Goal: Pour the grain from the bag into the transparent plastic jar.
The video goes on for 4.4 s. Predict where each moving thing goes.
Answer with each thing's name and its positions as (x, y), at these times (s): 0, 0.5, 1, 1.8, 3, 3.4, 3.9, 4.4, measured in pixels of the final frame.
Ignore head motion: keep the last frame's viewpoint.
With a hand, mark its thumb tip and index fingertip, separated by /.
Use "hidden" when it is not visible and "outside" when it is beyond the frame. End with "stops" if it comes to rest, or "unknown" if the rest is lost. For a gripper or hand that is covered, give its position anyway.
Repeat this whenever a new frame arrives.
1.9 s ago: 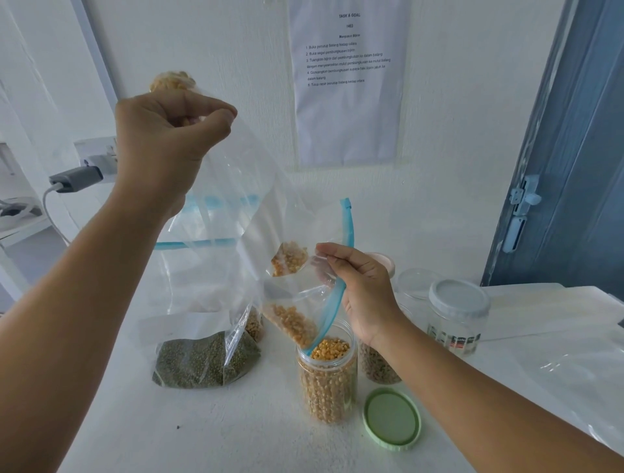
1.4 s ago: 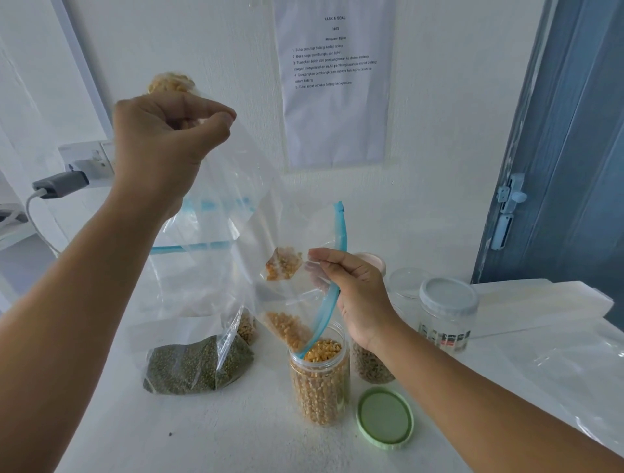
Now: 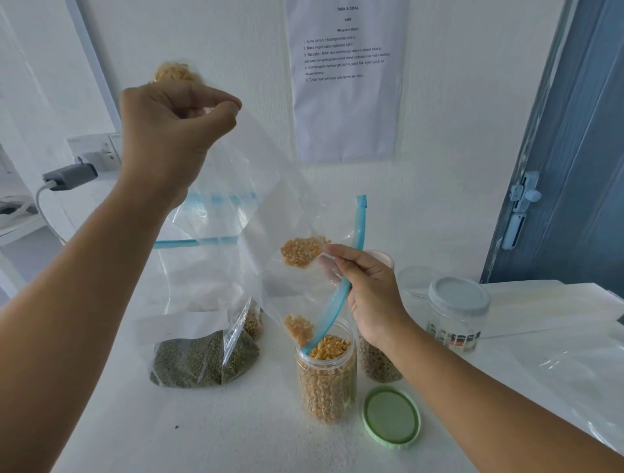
left hand: (234, 103)/(236, 90) (244, 117)/(248, 103) (241, 119)/(247, 105) (253, 116)/(259, 104) (240, 130)/(243, 117) (238, 132)/(241, 119) stops
right hand: (336, 259)/(328, 249) (339, 263)/(332, 254) (341, 263)/(332, 254) (342, 267)/(335, 258) (321, 271)/(325, 265) (322, 272)/(323, 267) (320, 271)/(317, 261) (325, 264)/(326, 259)

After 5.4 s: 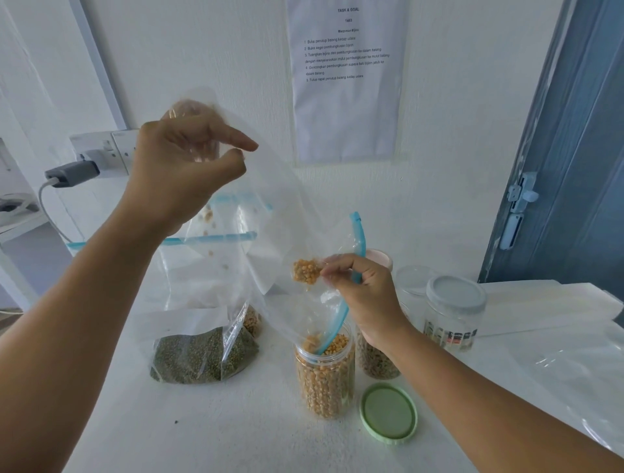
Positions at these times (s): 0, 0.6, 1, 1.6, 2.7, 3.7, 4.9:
right hand: (324, 273)/(322, 272) (324, 273)/(323, 273) (326, 273)/(323, 272) (321, 272)/(326, 269) (317, 269)/(318, 256) (321, 267)/(313, 264) (311, 272)/(315, 255)

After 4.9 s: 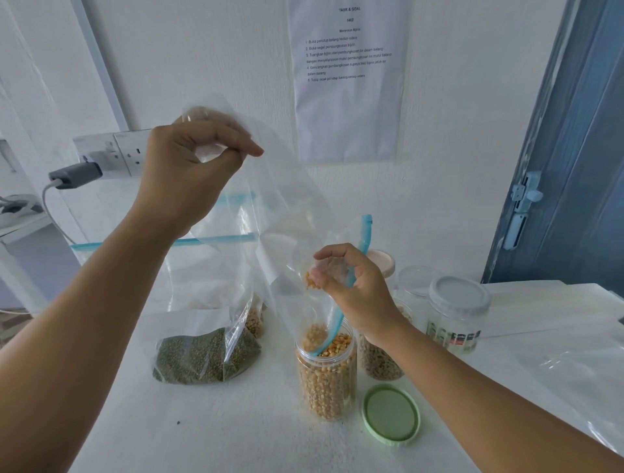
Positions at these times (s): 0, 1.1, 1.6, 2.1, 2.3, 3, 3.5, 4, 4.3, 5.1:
clear zip bag with blue seal holding yellow grain: (287, 226) (291, 217) (303, 214) (315, 207) (314, 207) (312, 210) (310, 207) (331, 209) (330, 209) (322, 204)
left hand: (241, 152)/(257, 145) (240, 136)/(254, 128) (258, 132)/(279, 123) (274, 119)/(302, 112) (274, 122)/(299, 119) (261, 125)/(287, 116) (251, 115)/(278, 105) (307, 125)/(333, 124) (308, 123)/(335, 124) (285, 114)/(313, 110)
right hand: (313, 273)/(317, 256) (319, 267)/(316, 251) (327, 280)/(329, 255) (332, 284)/(322, 284) (337, 285)/(323, 283) (335, 278)/(328, 266) (324, 282)/(328, 260) (324, 305)/(345, 266) (321, 309)/(342, 265) (317, 301)/(337, 256)

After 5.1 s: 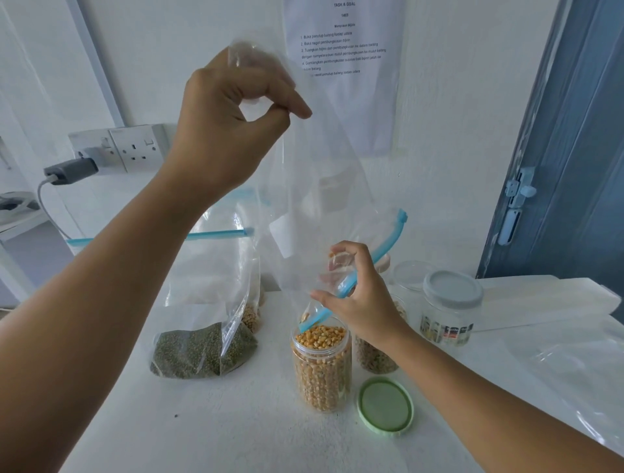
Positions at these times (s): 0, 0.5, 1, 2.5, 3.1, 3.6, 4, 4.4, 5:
clear zip bag with blue seal holding yellow grain: (316, 199) (312, 198) (314, 208) (277, 246) (280, 244) (272, 224) (284, 207) (281, 212) (289, 205)
left hand: (278, 109)/(305, 105) (270, 114)/(299, 105) (276, 129)/(302, 123) (197, 294)/(204, 258) (264, 282)/(274, 276) (270, 267)/(273, 251) (274, 248)/(273, 238) (273, 253)/(271, 246) (276, 246)/(273, 240)
right hand: (312, 295)/(331, 250) (321, 291)/(328, 265) (320, 286)/(316, 274) (324, 299)/(306, 287) (322, 303)/(310, 286) (321, 296)/(310, 281) (324, 296)/(319, 274) (321, 298)/(312, 280) (318, 304)/(308, 280)

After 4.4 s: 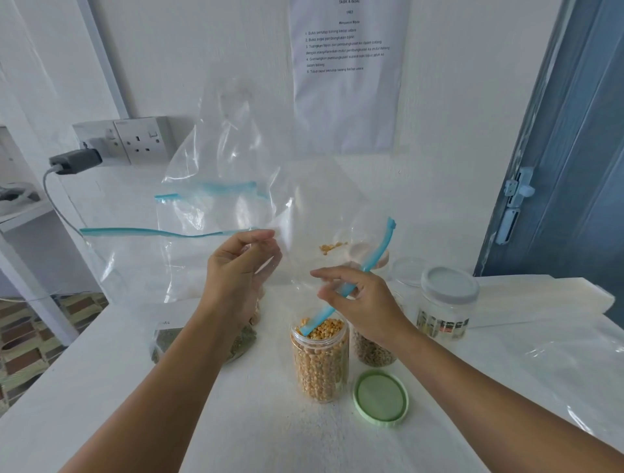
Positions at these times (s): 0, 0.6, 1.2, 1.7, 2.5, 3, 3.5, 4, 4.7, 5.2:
clear zip bag with blue seal holding yellow grain: (283, 205) (291, 198) (289, 194) (297, 194) (291, 199) (281, 218) (286, 221) (284, 224) (283, 222) (282, 211)
left hand: (274, 245)/(272, 237) (277, 238)/(275, 231) (276, 234)/(276, 228) (287, 241)/(290, 235) (282, 242)/(282, 235) (271, 249)/(270, 245) (269, 251)/(267, 243) (276, 243)/(262, 240) (270, 242)/(260, 241) (265, 237)/(247, 241)
right hand: (320, 290)/(312, 272) (318, 296)/(308, 272) (315, 289)/(305, 270) (313, 297)/(308, 274) (315, 293)/(309, 272) (323, 273)/(316, 261) (340, 261)/(331, 248) (334, 261)/(323, 250) (331, 250)/(326, 245) (331, 250)/(326, 248)

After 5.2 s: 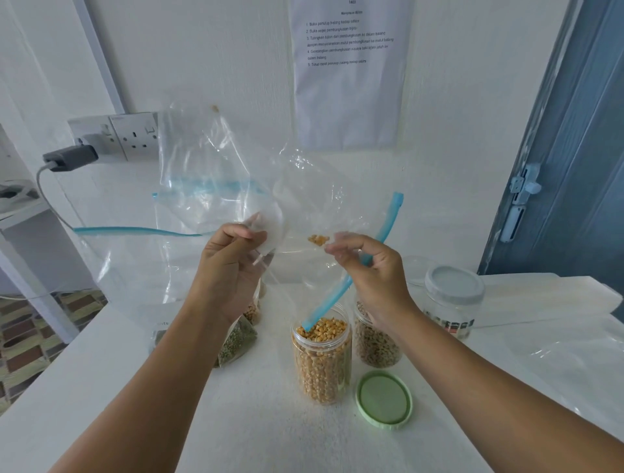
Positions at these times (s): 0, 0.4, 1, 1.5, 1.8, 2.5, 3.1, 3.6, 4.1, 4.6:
left hand: (265, 236)/(247, 240) (264, 241)/(249, 241) (270, 247)/(258, 247) (266, 235)/(259, 227) (273, 245)/(261, 247) (278, 240)/(272, 249) (268, 240)/(256, 248) (268, 232)/(255, 235) (275, 233)/(268, 236) (270, 238)/(263, 245)
right hand: (334, 250)/(328, 247) (338, 249)/(337, 249) (328, 254)/(325, 246) (332, 250)/(326, 248) (339, 253)/(332, 257) (339, 263)/(331, 264) (333, 251)/(329, 244) (332, 251)/(326, 245) (330, 266)/(324, 261) (327, 252)/(325, 243)

